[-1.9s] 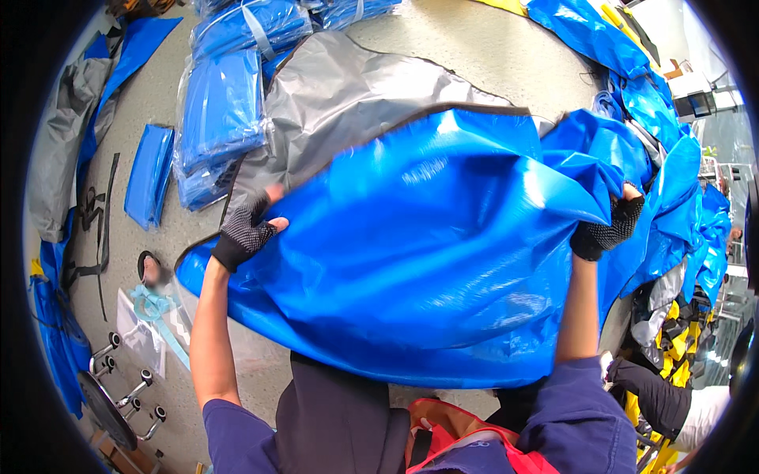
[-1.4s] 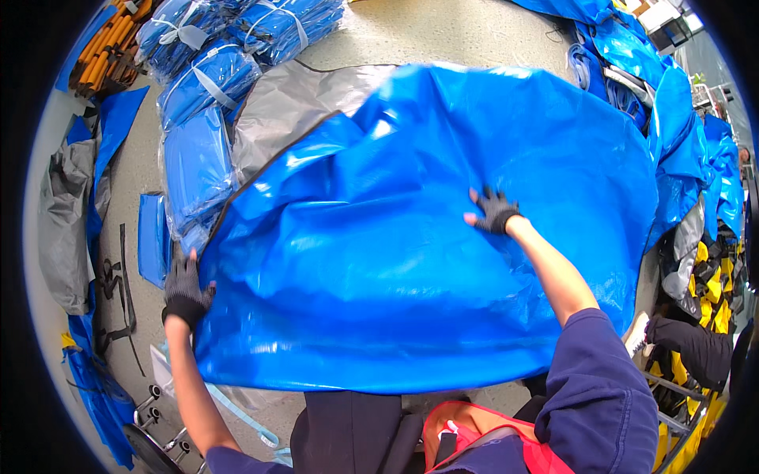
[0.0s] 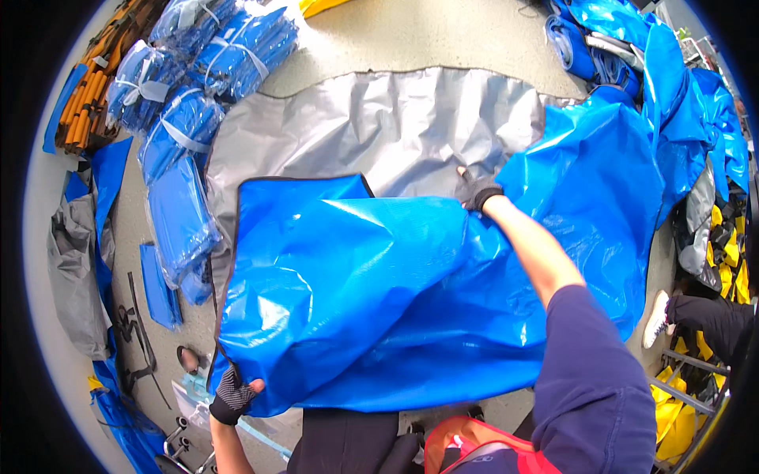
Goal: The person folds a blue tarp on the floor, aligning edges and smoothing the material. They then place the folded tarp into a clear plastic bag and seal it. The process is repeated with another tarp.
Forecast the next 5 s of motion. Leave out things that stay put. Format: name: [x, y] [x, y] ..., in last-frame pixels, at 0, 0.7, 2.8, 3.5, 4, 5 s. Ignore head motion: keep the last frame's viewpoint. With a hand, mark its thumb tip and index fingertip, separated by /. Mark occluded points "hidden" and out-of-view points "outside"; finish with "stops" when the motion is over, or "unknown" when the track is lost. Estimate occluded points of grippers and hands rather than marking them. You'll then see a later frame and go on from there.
blue tarp with silver lining: [433, 267] [495, 248] [431, 267] [439, 260] [438, 263] [424, 274]
left hand: [245, 372]/[240, 348] [274, 285]/[248, 257] [124, 247]/[105, 239] [166, 211]/[177, 212] [314, 380]/[312, 351] [267, 281]/[273, 286]
right hand: [461, 201]/[458, 163] [564, 265]/[571, 236] [590, 234]/[594, 217] [503, 204]/[522, 181] [430, 147]/[443, 96] [425, 233]/[429, 220]

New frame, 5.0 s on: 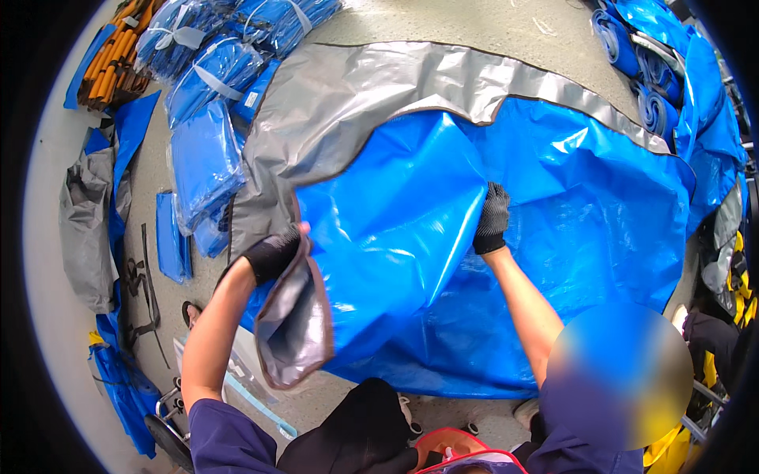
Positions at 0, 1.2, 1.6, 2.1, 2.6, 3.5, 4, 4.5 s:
blue tarp with silver lining: [463, 243] [460, 226] [435, 234] [433, 246] [487, 243] [534, 291] [526, 306] [499, 292]
left hand: [291, 234]/[297, 242] [177, 179]/[178, 154] [238, 327]/[226, 322] [235, 307]/[212, 292] [230, 315]/[208, 302] [391, 405]/[389, 396] [438, 383]/[438, 356] [391, 395]/[395, 373]
right hand: [466, 200]/[470, 188] [401, 216]/[412, 175] [479, 375]/[473, 335] [502, 343]/[504, 305] [568, 356]/[571, 334] [645, 375]/[637, 375] [560, 409]/[564, 396] [537, 393]/[544, 373]

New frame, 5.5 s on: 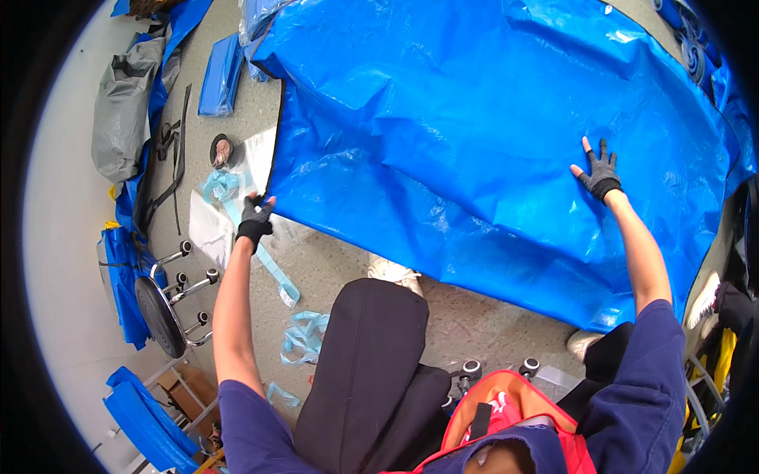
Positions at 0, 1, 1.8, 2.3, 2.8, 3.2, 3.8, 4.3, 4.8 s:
blue tarp with silver lining: [486, 130] [496, 162] [493, 157] [489, 147] [480, 155] [573, 172] [586, 222] [586, 195] [583, 174]
left hand: [273, 199]/[257, 196] [245, 204]/[245, 206] [359, 193]/[345, 156] [234, 216]/[234, 224] [267, 146]/[253, 129] [523, 214]/[525, 172] [489, 200]/[504, 156] [512, 211]/[520, 160] [432, 311]/[435, 275]
right hand: [571, 168]/[583, 137] [566, 169]/[579, 139] [566, 175]/[579, 141] [561, 172]/[575, 137] [540, 159]/[554, 121] [549, 190]/[558, 161] [658, 331]/[647, 331] [551, 340]/[558, 316] [598, 343]/[606, 324]

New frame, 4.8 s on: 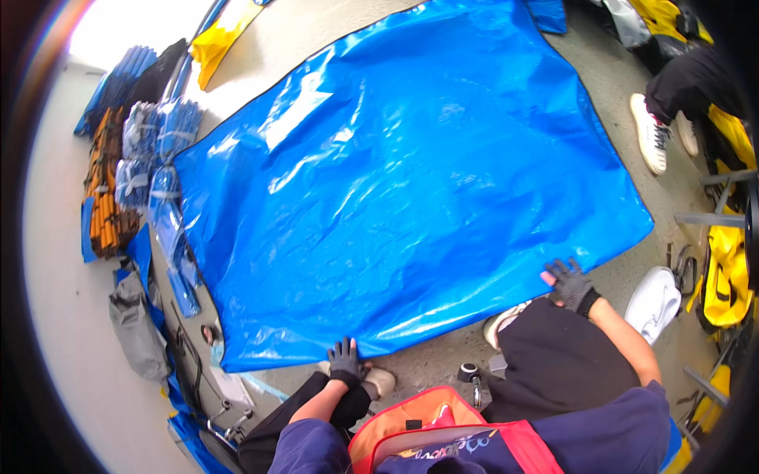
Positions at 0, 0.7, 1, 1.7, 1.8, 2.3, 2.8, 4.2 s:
blue tarp with silver lining: [397, 190] [391, 247] [397, 185] [403, 169] [409, 167] [416, 170] [417, 172] [450, 164]
left hand: [371, 364]/[355, 339] [213, 307]/[211, 306] [252, 184]/[251, 177] [282, 147]/[281, 144] [285, 138]/[281, 139] [294, 129]/[290, 127] [294, 145]/[284, 147] [394, 219]/[381, 188]
right hand: [553, 296]/[544, 274] [627, 189]/[640, 179] [511, 77]/[515, 68] [513, 85]/[522, 83] [520, 85]/[528, 83] [516, 77]/[517, 69] [543, 71]/[532, 61] [532, 220]/[527, 212]

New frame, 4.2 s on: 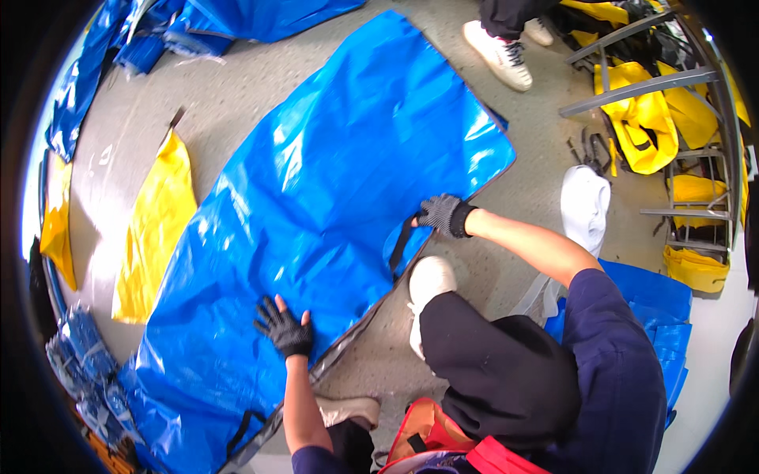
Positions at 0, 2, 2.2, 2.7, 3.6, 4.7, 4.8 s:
blue tarp with silver lining: [314, 231] [355, 156] [346, 161] [324, 140] [334, 155] [244, 323] [228, 340]
left hand: [306, 313]/[274, 297] [430, 204]/[395, 180] [373, 185]/[345, 180] [259, 187]/[220, 203] [455, 218]/[452, 187] [296, 428]/[294, 426] [260, 444]/[263, 431]
right hand: [424, 227]/[414, 221] [432, 97]/[407, 90] [393, 109]/[387, 98] [375, 28]/[381, 22] [432, 142]/[428, 124] [362, 186]/[362, 168] [289, 258]/[271, 231]

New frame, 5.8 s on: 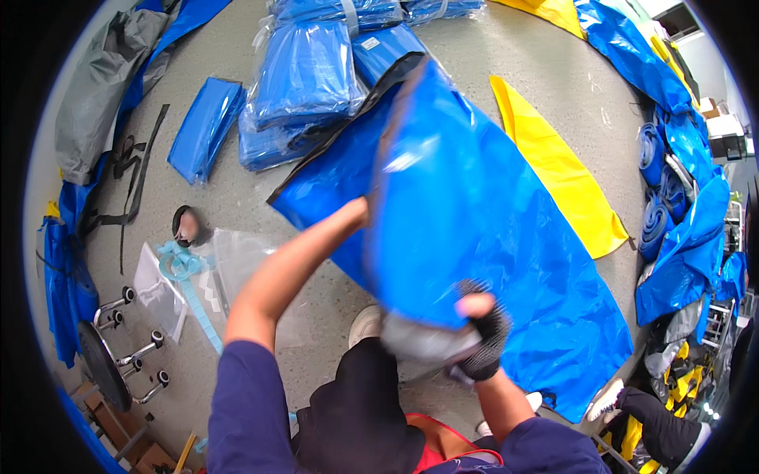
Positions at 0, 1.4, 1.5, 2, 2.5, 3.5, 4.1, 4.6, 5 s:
blue tarp with silver lining: [486, 225] [454, 256] [442, 248] [456, 246] [473, 258] [464, 264] [460, 272] [459, 277] [468, 283]
left hand: [427, 165]/[428, 164] [270, 178]/[252, 154] [256, 201]/[250, 208] [341, 212]/[327, 201] [309, 190]/[303, 190] [294, 189]/[280, 167] [354, 286]/[383, 266] [327, 270]/[337, 258] [331, 215]/[357, 208]
right hand: [442, 337]/[443, 311] [460, 298]/[488, 276] [434, 317]/[462, 284] [422, 333]/[431, 303] [398, 320]/[417, 285] [414, 308]/[415, 289] [404, 319]/[410, 297] [425, 320]/[427, 311] [432, 329]/[434, 321]

